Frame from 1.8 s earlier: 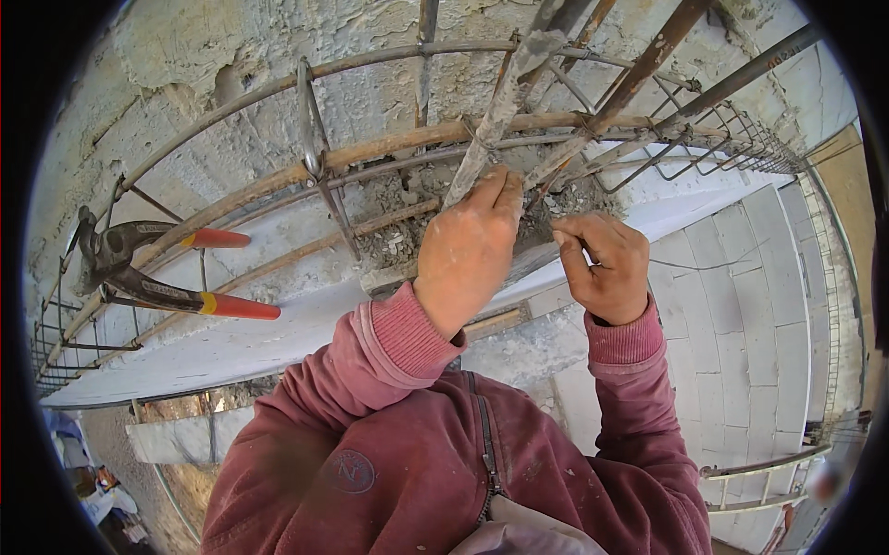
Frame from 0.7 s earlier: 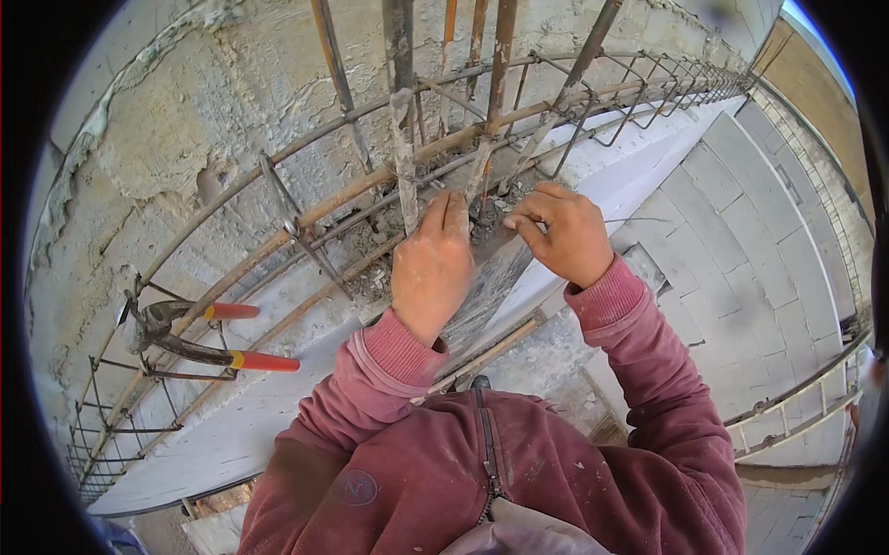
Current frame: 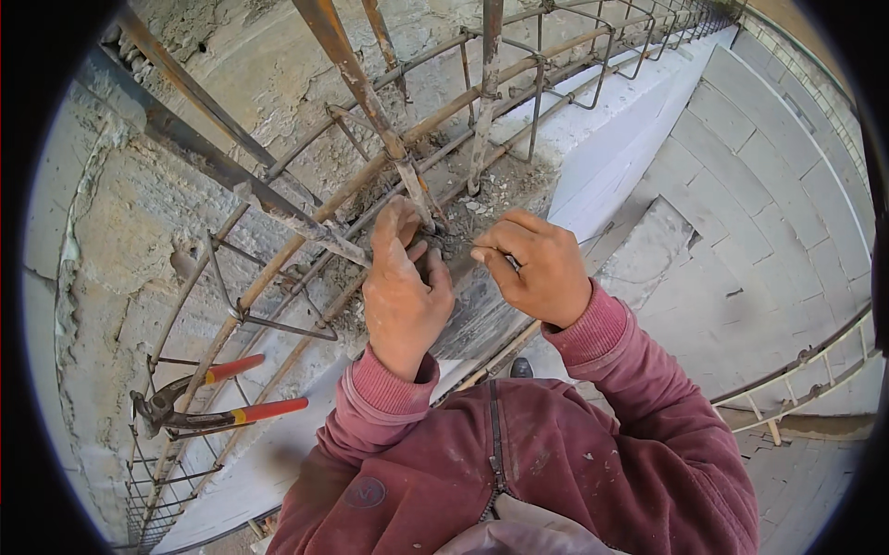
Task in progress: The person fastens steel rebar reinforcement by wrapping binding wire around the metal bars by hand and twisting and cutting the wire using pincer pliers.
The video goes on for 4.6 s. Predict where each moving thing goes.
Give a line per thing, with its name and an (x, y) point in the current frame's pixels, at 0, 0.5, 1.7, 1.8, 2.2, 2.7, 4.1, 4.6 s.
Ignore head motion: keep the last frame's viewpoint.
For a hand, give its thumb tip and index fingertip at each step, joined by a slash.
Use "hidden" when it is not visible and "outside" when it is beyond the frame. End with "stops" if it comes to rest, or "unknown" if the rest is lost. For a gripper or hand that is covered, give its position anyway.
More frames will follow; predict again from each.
pincer pliers with orange-red handles: (211, 397) (211, 397) (213, 379) (151, 408) (773, 502) (567, 278) (512, 278) (500, 344)
thin binding wire: (469, 246) (454, 240) (491, 378) (491, 378) (491, 378) (491, 378) (491, 378) (497, 428)
left hand: (437, 246)/(420, 212) (435, 250)/(431, 232) (484, 285)/(488, 266) (487, 286)/(491, 267) (495, 331)/(505, 323) (502, 333)/(514, 328) (506, 347)/(506, 344) (486, 238)/(508, 260)
right hand: (487, 251)/(488, 248) (474, 241)/(475, 239) (245, 421)/(246, 389) (193, 454)/(197, 420) unknown

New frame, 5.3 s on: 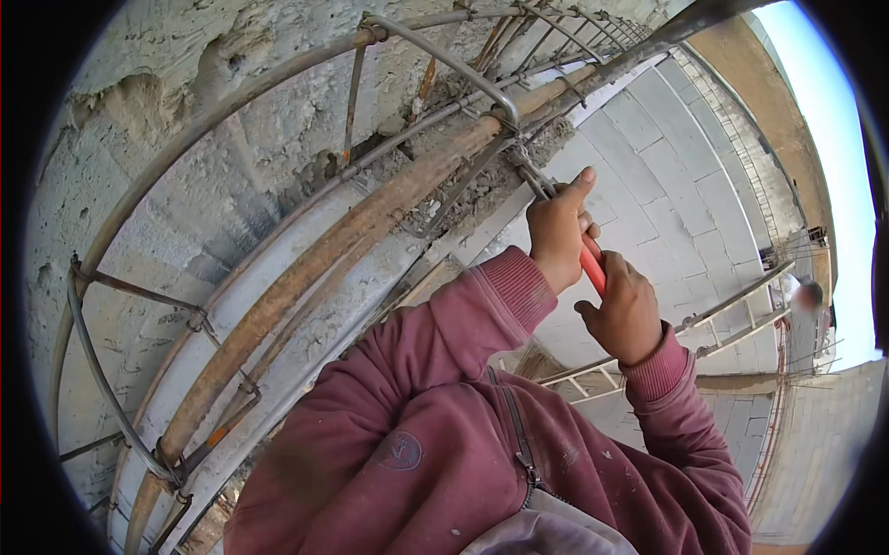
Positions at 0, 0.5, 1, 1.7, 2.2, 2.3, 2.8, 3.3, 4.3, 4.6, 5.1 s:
pincer pliers with orange-red handles: (567, 222) (568, 223) (570, 228) (563, 225) (560, 236) (571, 220) (595, 183) (566, 220) (556, 233) (564, 233) (562, 237)
thin binding wire: (583, 302) (590, 288) hidden hidden hidden hidden hidden hidden (591, 373) (599, 365) (610, 365)
left hand: (581, 173)/(577, 196) (590, 182)/(583, 201) (572, 180)/(580, 196) (557, 175)/(582, 177) (561, 173)/(565, 197) (581, 168)/(579, 187) (581, 182)/(613, 168) (567, 173)/(566, 200) (562, 182)/(571, 199) (589, 183)/(585, 206) (542, 169)/(567, 197)
right hand: (590, 299)/(601, 266) (578, 304)/(604, 269) (608, 296)/(614, 259) (597, 304)/(591, 260) (579, 332)/(566, 290) (596, 300)/(621, 232) (659, 273)/(654, 235) (590, 306)/(600, 259) (582, 319)/(553, 302) (580, 333)/(578, 317) (591, 289)/(558, 296)

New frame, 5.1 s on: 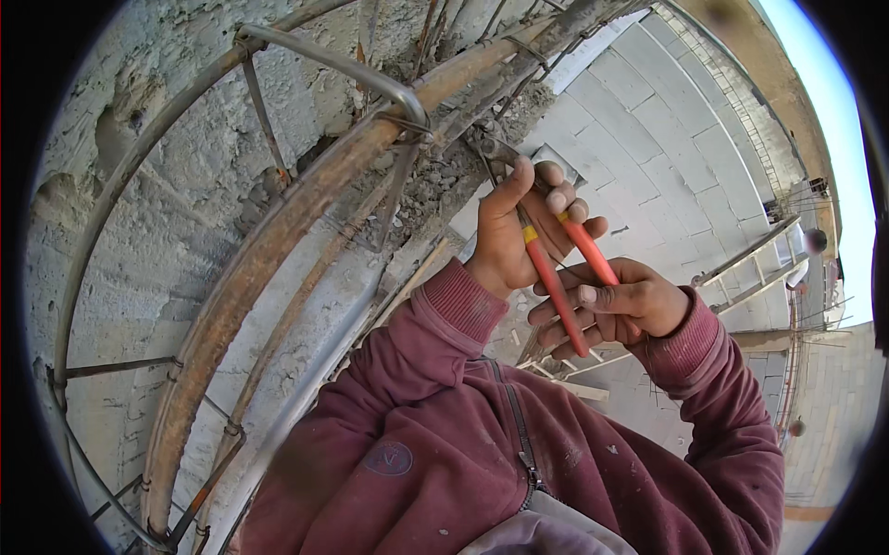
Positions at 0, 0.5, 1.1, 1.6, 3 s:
pincer pliers with orange-red handles: (543, 229) (542, 218) (573, 282) (694, 203) (625, 19)
thin binding wire: (611, 369) (623, 366) (547, 353) hidden (584, 172)
left hand: (515, 148)/(548, 177) (551, 147)/(548, 190) (564, 254)/(569, 232) (512, 249)/(524, 243) (551, 99)/(553, 104)
right hand: (584, 283)/(549, 290) (560, 325)/(566, 303) (559, 313)/(547, 328) (673, 219)/(656, 209) (595, 199)/(582, 220)

